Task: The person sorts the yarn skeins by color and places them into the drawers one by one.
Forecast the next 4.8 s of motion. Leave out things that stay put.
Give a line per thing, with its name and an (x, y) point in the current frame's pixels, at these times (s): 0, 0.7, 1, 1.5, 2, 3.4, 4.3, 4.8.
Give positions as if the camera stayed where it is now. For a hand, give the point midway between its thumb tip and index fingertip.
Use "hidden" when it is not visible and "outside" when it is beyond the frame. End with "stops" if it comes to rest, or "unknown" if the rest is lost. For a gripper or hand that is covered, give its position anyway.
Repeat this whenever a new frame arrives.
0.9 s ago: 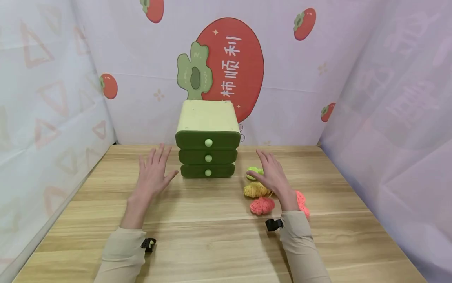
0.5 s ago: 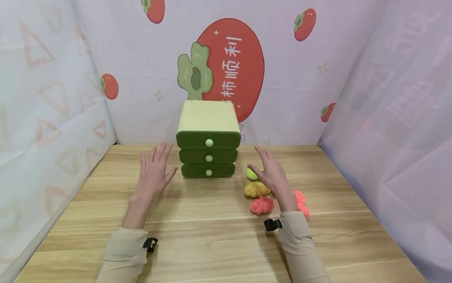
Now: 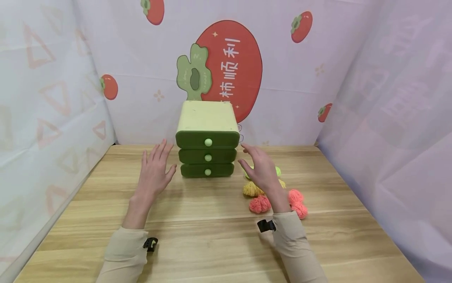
dark green drawer with round knob: (208, 141) (208, 141) (208, 141) (208, 141) (208, 140) (209, 150) stops
left hand: (173, 155) (179, 144) (183, 140) stops
right hand: (240, 153) (219, 147) (212, 146) (208, 146) (207, 144) (209, 152) (210, 156) (211, 156)

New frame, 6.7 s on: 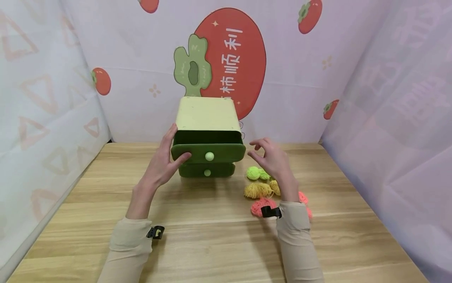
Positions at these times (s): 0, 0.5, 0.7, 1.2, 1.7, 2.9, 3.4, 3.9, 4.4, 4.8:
long neon green yarn skein: (258, 173) (258, 173) (258, 173) (258, 173) (255, 174) (258, 154) (254, 141) (245, 132) (224, 126) (208, 127)
right hand: (250, 148) (250, 154) (250, 157) (252, 170) (255, 174) (257, 154) (254, 141) (244, 131) (222, 126) (206, 127)

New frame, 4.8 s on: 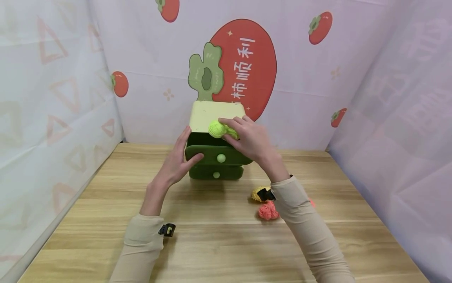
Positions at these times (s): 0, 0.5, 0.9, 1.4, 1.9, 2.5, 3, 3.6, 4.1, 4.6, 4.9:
long neon green yarn skein: (222, 130) (213, 143) stops
right hand: (220, 130) (220, 131) (228, 131) (241, 131) (252, 134) (261, 141) (268, 154) (275, 163) (280, 171) (282, 179) (282, 178)

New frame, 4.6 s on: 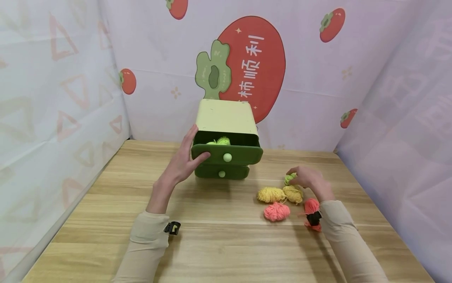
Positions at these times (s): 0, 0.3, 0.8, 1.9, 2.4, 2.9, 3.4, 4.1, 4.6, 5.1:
small neon green yarn skein: (290, 178) (290, 178) (289, 171) (278, 156) (274, 148) (263, 140) (249, 137) (245, 138) (236, 139) (236, 139)
right hand: (289, 180) (288, 179) (286, 173) (275, 157) (271, 148) (260, 139) (249, 136) (245, 137) (244, 140) (240, 144)

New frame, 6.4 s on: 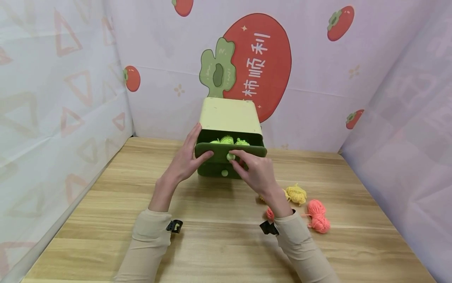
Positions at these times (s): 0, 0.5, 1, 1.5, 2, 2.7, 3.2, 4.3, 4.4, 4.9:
dark green drawer with round knob: (231, 155) (231, 154) (230, 149) (231, 145) (230, 140) stops
right hand: (230, 159) (229, 158) (229, 154) (230, 150) (229, 144) (229, 147) (227, 157) (226, 160) stops

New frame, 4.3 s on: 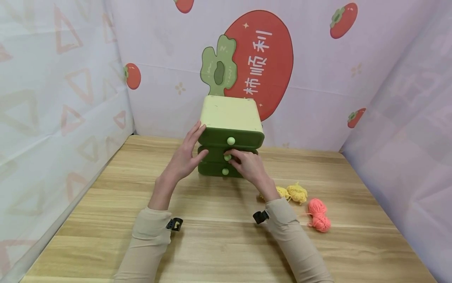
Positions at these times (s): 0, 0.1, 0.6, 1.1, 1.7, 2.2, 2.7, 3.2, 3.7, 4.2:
dark green drawer with round knob: (227, 156) (228, 156) (228, 158) (229, 162) (229, 166) stops
right hand: (227, 158) (227, 159) (227, 161) (228, 164) (227, 169) (228, 172) (227, 172) (227, 174) (237, 169) (251, 163)

